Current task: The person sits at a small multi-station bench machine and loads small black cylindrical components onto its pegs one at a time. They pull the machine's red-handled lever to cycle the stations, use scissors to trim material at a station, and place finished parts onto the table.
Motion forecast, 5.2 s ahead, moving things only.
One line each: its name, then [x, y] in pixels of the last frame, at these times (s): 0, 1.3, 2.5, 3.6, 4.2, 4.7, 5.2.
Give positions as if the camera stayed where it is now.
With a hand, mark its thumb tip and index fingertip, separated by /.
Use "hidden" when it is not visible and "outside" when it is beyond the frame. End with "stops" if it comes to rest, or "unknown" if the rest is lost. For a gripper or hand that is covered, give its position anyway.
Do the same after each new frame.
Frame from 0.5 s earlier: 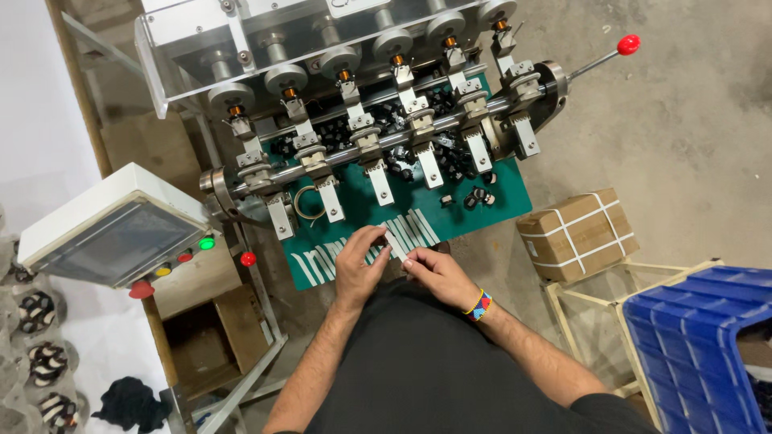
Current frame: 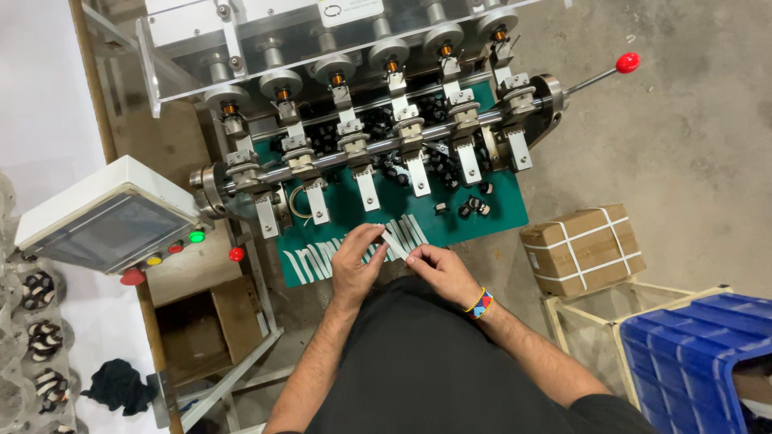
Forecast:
white tape strip: [394, 245] [389, 261] [407, 258] hidden hidden hidden hidden
handful of small black components: hidden hidden hidden hidden [394, 186] outside [401, 237]
left hand: [385, 246]/[380, 228] [381, 265]/[388, 250] [401, 252]/[404, 251] [406, 162]/[393, 132] [409, 175]/[407, 148] [382, 168]/[392, 165] [402, 207]/[420, 225]
right hand: [411, 261]/[410, 266] [400, 246]/[404, 229] [417, 267]/[409, 243] [487, 281]/[489, 281] [486, 298]/[485, 302] [481, 303]/[480, 305] [429, 244]/[432, 229]

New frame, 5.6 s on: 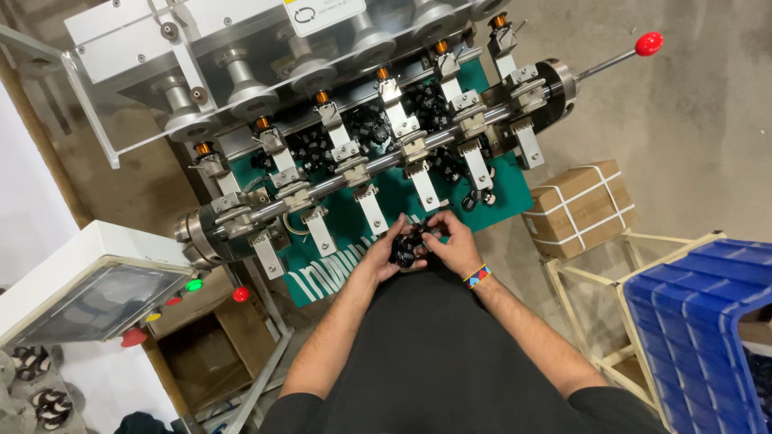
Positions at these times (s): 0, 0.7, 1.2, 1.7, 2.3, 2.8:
handful of small black components: [408, 247] [455, 239] [456, 254] [452, 243] [439, 252] [438, 254]
small black cylindrical component: hidden [504, 190] [526, 172] stops
small black cylindrical component: hidden hidden hidden [473, 223] [467, 190] [468, 189]
left hand: [403, 216]/[421, 229] [454, 216]/[464, 212] [456, 235]/[459, 221] [453, 218]/[453, 212] [432, 227]/[439, 231] [427, 220]/[448, 228]
right hand: [423, 237]/[430, 225] [494, 200]/[486, 191] [513, 168]/[500, 174] [471, 235]/[471, 216] [465, 194]/[459, 191] [446, 254]/[435, 234]

